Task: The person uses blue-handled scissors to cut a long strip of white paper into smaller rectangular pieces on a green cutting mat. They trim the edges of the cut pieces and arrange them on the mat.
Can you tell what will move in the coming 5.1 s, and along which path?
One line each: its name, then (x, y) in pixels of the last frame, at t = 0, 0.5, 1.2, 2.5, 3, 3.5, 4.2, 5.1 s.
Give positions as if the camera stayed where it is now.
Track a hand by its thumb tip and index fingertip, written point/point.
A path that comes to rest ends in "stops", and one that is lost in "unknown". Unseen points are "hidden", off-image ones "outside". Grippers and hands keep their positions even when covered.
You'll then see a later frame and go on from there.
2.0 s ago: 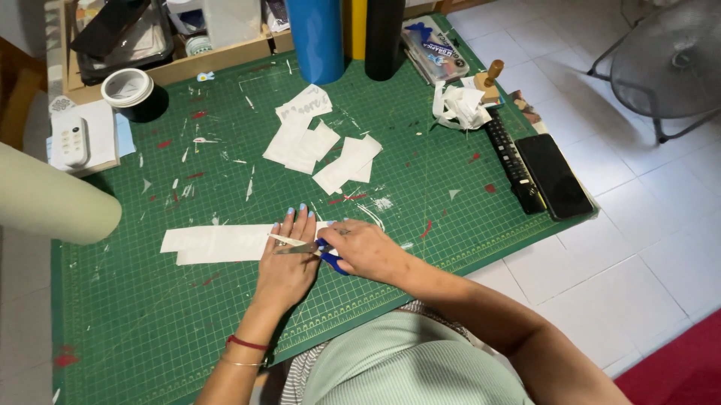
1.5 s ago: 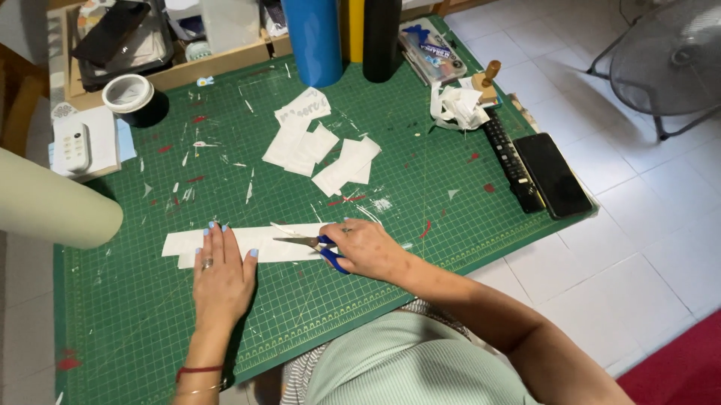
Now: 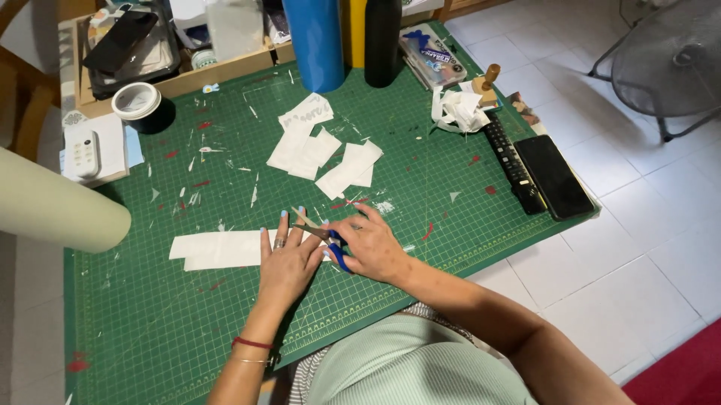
blue-handled scissors: (323, 234) (319, 246) (320, 241) (323, 238) (325, 225) (342, 213) (354, 204) (339, 217)
white paper strip with notched end: (255, 249) (253, 249) (256, 246) (283, 239) (275, 252) (280, 255) (270, 168) (275, 177)
left hand: (326, 251)/(327, 228) (323, 258)/(304, 222) (252, 262)/(222, 236) (320, 251)/(310, 226) (312, 262)/(298, 230) (298, 252)/(300, 236) (240, 180)/(245, 171) (252, 178)/(259, 172)
right hand: (326, 249)/(327, 229) (323, 259)/(325, 237) (321, 256)/(325, 237) (324, 254)/(325, 229) (330, 240)/(332, 216) (341, 229)/(342, 207) (341, 229)/(343, 211) (335, 243)/(334, 231)

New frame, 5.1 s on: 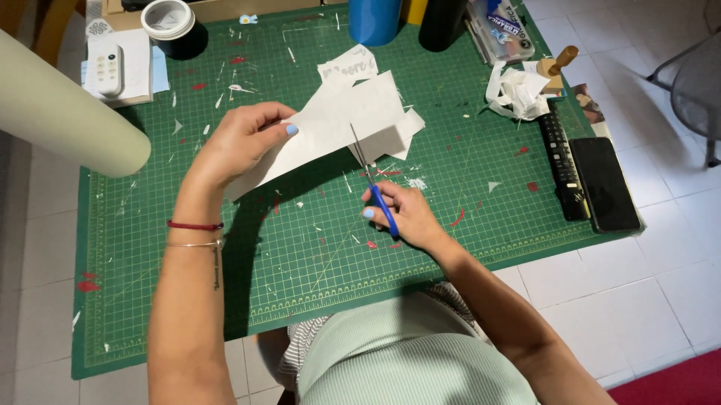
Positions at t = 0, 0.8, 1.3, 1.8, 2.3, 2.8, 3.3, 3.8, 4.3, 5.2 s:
blue-handled scissors: (373, 187) (376, 182) (376, 179) (380, 175) (376, 175) (434, 151) (384, 186) (367, 192) (369, 189) (371, 185)
white paper strip with notched end: (315, 132) (323, 137) (323, 136) (333, 155) (307, 164) (341, 182) (307, 115) (333, 137) (339, 137) (335, 166)
left hand: (291, 129)/(299, 123) (301, 135)/(310, 128) (303, 134)/(311, 126) (318, 154)/(327, 148) (308, 150)/(315, 145) (337, 181)/(343, 168) (277, 131)/(284, 130) (311, 136)/(317, 139) (318, 139)/(323, 144) (334, 155)/(332, 162)
right hand: (364, 214)/(365, 201) (366, 208)/(364, 197) (367, 206)/(368, 201) (367, 202)/(368, 196) (364, 200)/(369, 198) (397, 170)/(415, 153) (366, 212)/(370, 192) (360, 221)/(360, 208) (360, 218)/(362, 207) (362, 211)/(370, 209)

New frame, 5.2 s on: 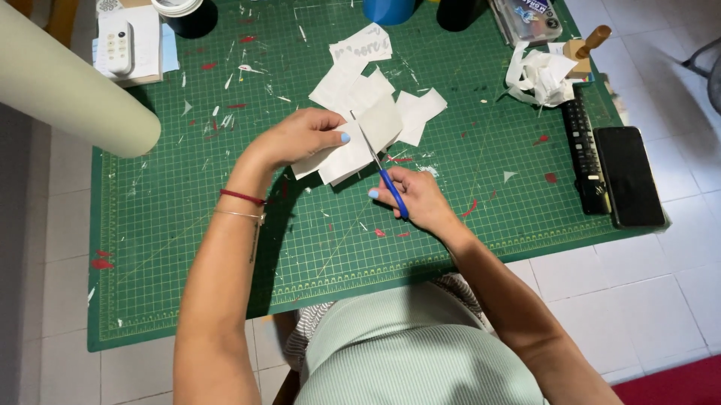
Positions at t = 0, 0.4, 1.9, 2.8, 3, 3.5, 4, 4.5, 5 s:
blue-handled scissors: (382, 171) (384, 166) (385, 117) (393, 123) (387, 122) (364, 154) (359, 158) (357, 145) (356, 142)
white paper strip with notched end: (345, 150) (307, 98) (347, 127) (348, 136) (344, 147) (296, 114) (309, 117) (342, 130) (342, 127)
left hand: (344, 139)/(342, 145) (295, 86)/(299, 77) (338, 128)/(343, 115) (330, 127)/(330, 115) (333, 135)/(335, 126) (286, 107)/(286, 102) (297, 109)/(297, 105) (334, 128)/(336, 127) (334, 128)/(337, 135)
right hand: (372, 197)/(380, 196) (371, 196)/(376, 191) (367, 139)/(375, 115) (375, 135)/(382, 111) (371, 143)/(375, 119) (357, 181)/(356, 156) (355, 185)/(357, 170) (335, 179)/(348, 177) (340, 172)/(350, 175)

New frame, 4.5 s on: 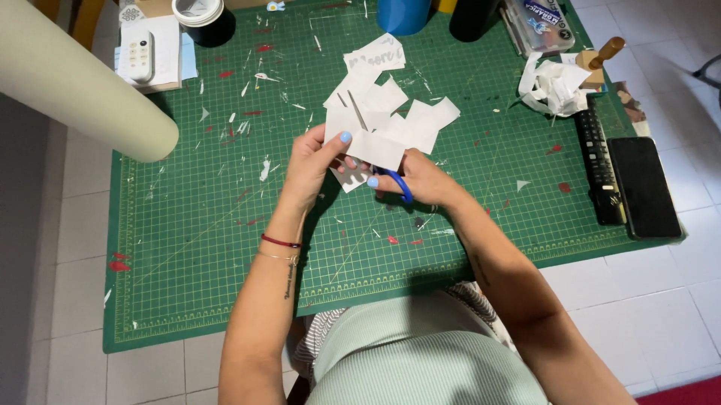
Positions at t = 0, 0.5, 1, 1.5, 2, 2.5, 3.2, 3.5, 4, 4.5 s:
blue-handled scissors: (375, 152) (374, 149) (371, 148) (378, 151) (515, 161) (554, 169) (571, 153) (570, 148) (586, 146) (571, 147)
white paper strip with notched end: (358, 137) (359, 135) (357, 135) (363, 144) (494, 152) (538, 151) (542, 144) (533, 140) (476, 82) (470, 94)
left hand: (350, 135)/(352, 134) (351, 135)/(354, 142) (346, 133)/(349, 140) (339, 128)/(347, 132) (481, 127)/(477, 139) (534, 124)/(527, 136) (547, 123)/(538, 132) (534, 117)/(529, 122) (449, 91)/(459, 79) (440, 100)/(456, 84)
right hand: (353, 186)/(364, 184) (357, 179)/(367, 182) (358, 177)/(368, 181) (365, 182)/(381, 193) (491, 192)/(496, 183) (535, 193)/(538, 190) (554, 172)/(555, 176) (551, 164)/(554, 172) (629, 139)/(544, 133) (620, 147)/(535, 137)

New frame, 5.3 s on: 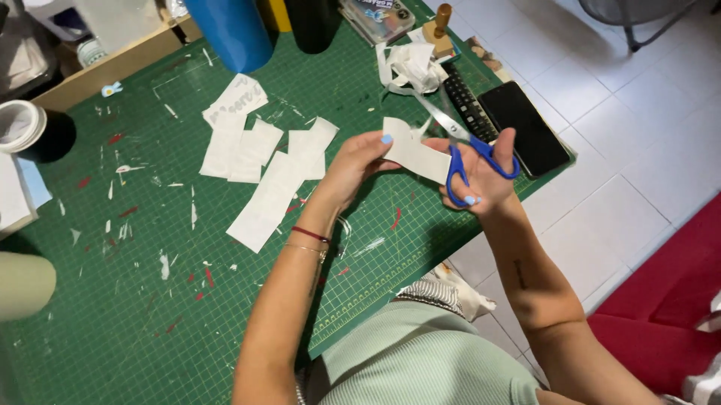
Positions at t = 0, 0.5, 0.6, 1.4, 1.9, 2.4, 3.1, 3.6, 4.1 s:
blue-handled scissors: (464, 139) (508, 89) (498, 84) (444, 72) (458, 65) (443, 19) (432, 21) (467, 8) (385, 84)
white paper strip with notched end: (415, 153) (431, 152) (432, 149) (406, 130) (411, 140) (403, 174) (357, 188) (315, 186) (256, 171)
left hand: (392, 137)/(401, 130) (406, 137)/(415, 136) (405, 140)/(419, 137) (376, 154)/(378, 131) (389, 156)/(393, 146) (376, 187)/(379, 184) (332, 208)/(335, 214) (295, 210)/(300, 216) (240, 199)/(245, 208)
right hand: (519, 132)/(431, 143) (492, 99)/(471, 86) (461, 113)/(466, 92) (432, 100)/(430, 79) (425, 101)/(432, 79) (437, 43)/(441, 21) (435, 44)/(436, 18) (450, 34)/outside (346, 122)/(353, 94)

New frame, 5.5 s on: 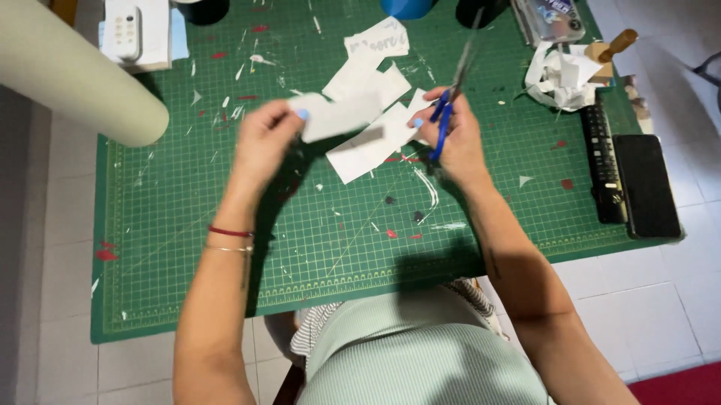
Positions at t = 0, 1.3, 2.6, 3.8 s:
blue-handled scissors: (453, 97) (498, 138) (491, 54) (606, 108)
white paper strip with notched end: (335, 115) (267, 133) stops
rectangular white paper piece: (385, 133) (385, 133) (394, 88) (494, 123)
left hand: (302, 116)/(305, 115) (327, 146)/(326, 130) (383, 104)/(389, 105) (508, 149)/(509, 152)
right hand: (412, 122)/(426, 97) (500, 167)/(507, 128) (454, 80)/(469, 52) (542, 120)/(576, 103)

